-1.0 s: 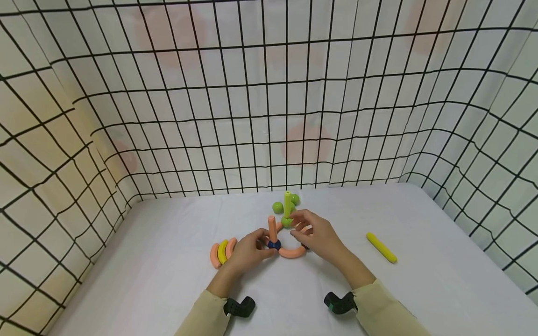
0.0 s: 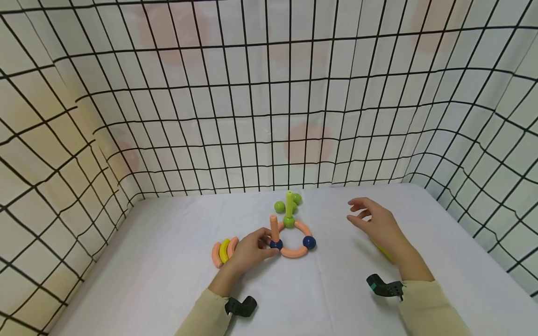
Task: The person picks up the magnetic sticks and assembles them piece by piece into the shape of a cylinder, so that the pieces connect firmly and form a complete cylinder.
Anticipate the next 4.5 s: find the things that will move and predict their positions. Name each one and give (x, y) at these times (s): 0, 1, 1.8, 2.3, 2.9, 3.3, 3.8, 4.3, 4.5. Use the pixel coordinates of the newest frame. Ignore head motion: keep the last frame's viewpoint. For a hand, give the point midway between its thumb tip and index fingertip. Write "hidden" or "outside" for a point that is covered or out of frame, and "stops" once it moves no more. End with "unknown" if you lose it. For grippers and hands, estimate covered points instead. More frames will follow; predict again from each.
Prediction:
yellow straight magnetic stick: (382, 252) (382, 252) (384, 249) (385, 249) (377, 242) (364, 234) (344, 227) (331, 220) (326, 218)
right hand: (351, 209) (374, 231) (371, 239) (372, 239) (365, 230) (356, 222) (342, 216) (332, 210) (328, 210)

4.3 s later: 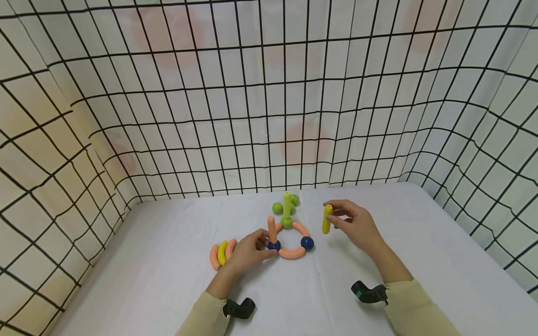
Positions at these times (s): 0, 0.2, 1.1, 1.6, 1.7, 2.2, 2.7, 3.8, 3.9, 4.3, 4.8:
yellow straight magnetic stick: (327, 219) (322, 218) (309, 227) (308, 226) (308, 226) (308, 227) (308, 226) (314, 225) (316, 225) (318, 225) (321, 225)
right hand: (330, 210) (325, 210) (312, 218) (310, 218) (311, 218) (309, 227) (308, 238) (312, 238) stops

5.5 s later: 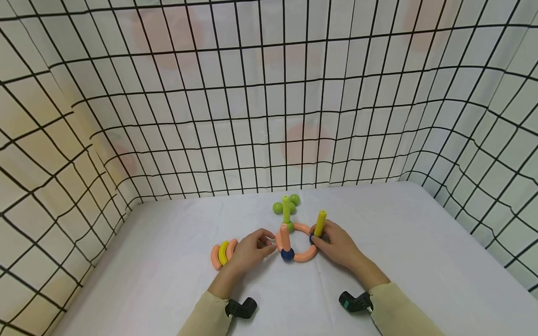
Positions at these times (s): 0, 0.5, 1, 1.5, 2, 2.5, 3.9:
left hand: (280, 242) (280, 242) (280, 242) (280, 241) (274, 224) (276, 208) (283, 208)

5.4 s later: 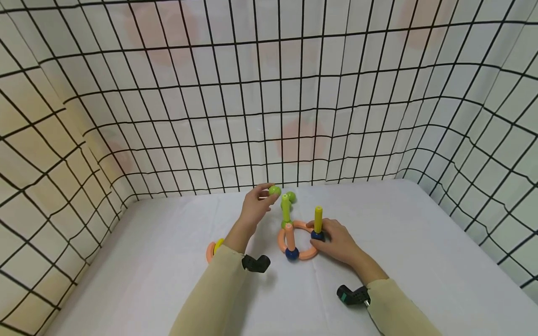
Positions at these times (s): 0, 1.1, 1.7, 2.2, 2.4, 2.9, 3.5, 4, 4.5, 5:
green magnetic ball: (288, 205) (288, 205) (288, 205) (288, 205) (288, 205) (288, 205) (288, 205) (284, 205) (280, 205) (268, 201)
left hand: (280, 189) (289, 189) (290, 190) (289, 191) (287, 192) (283, 196) (290, 200) (289, 203) (286, 205) (274, 198)

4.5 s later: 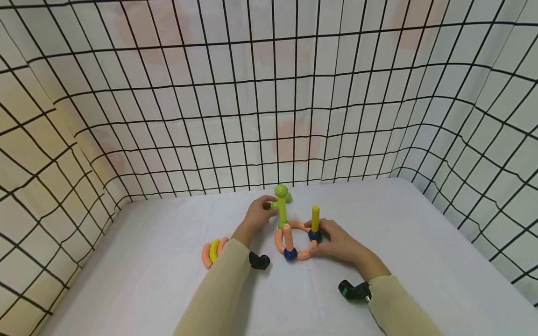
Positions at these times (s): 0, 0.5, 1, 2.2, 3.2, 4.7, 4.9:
green magnetic ball: (276, 204) (264, 201) (261, 200) (278, 218) (283, 219) stops
left hand: (281, 205) (269, 198) (266, 197) (284, 216) (289, 218) (228, 213) (221, 221)

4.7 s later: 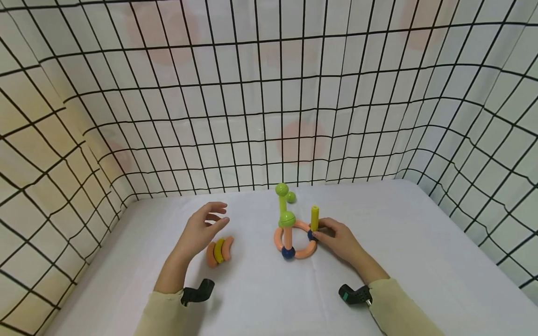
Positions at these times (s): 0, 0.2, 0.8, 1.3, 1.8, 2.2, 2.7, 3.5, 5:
pink curved magnetic stick: (210, 254) (210, 254) (210, 254) (210, 256) (206, 250) (206, 249) (202, 240) (208, 222) (262, 207)
left hand: (233, 213) (226, 220) (218, 240) (219, 244) (213, 240) (213, 241) (211, 231) (213, 215) (267, 197)

